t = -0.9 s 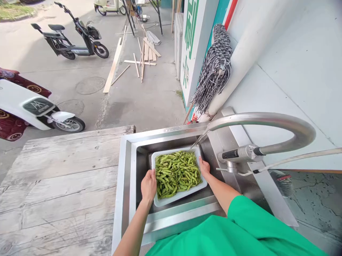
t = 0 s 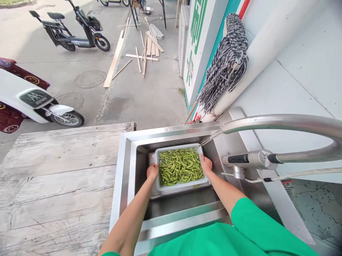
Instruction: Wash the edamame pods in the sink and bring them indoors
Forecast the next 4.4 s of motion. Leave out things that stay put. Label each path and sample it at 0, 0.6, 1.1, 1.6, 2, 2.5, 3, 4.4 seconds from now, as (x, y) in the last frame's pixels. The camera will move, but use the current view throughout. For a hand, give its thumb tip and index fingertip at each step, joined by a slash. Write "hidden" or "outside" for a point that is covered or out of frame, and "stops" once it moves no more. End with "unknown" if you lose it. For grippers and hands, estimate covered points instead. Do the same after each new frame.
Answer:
left hand: (156, 162)/(157, 165) (172, 174)/(175, 163) (167, 177)/(162, 167) (164, 177)/(168, 176) (171, 179)/(174, 168) (181, 173)/(180, 161) (180, 164)/(179, 153) (177, 161)/(175, 152)
right hand: (202, 153)/(201, 160) (184, 168)/(179, 161) (176, 172)/(168, 165) (173, 181)/(164, 173) (185, 178)/(176, 171) (187, 170)/(185, 158) (183, 165)/(183, 155) (201, 154)/(202, 162)

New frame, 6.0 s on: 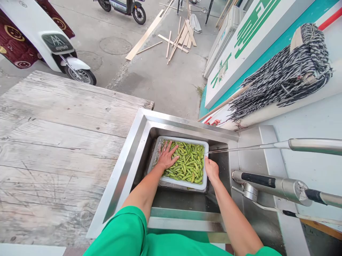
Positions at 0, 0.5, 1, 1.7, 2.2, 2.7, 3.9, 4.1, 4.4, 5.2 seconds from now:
right hand: (206, 157)/(204, 166) (208, 163)/(205, 173) unknown

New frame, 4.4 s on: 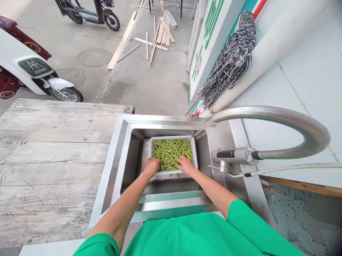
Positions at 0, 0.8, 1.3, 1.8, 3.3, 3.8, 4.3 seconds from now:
left hand: (159, 165)/(160, 164) (151, 159)/(148, 156) stops
right hand: (180, 165)/(178, 161) (195, 158)/(197, 152) (194, 156)/(195, 155) (194, 156)/(195, 154) (195, 156)/(196, 154) (194, 157)/(196, 154) (167, 159)/(166, 148)

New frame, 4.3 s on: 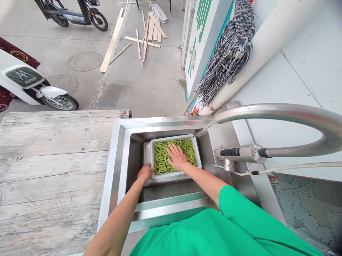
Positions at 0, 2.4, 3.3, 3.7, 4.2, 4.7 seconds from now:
right hand: (169, 161)/(167, 150) (187, 141)/(184, 146) (190, 158)/(190, 156) stops

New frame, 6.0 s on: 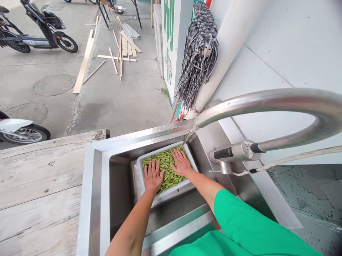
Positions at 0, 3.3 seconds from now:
left hand: (163, 171)/(158, 161) (146, 187)/(143, 184)
right hand: (171, 165)/(173, 153) (150, 189)/(150, 184)

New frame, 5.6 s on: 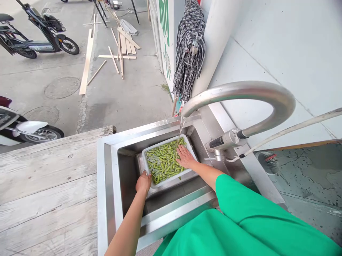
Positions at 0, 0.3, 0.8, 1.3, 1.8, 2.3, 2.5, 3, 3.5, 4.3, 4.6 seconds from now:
left hand: (150, 173)/(143, 169) (162, 159)/(157, 151) (167, 158)/(162, 150) (165, 159)/(160, 152) unknown
right hand: (177, 160)/(177, 149) (188, 152)/(189, 146) (191, 153)/(192, 153) (190, 153)/(192, 155) (190, 154)/(191, 155) (190, 154)/(191, 156) (190, 154)/(191, 155) (189, 154)/(190, 157) stops

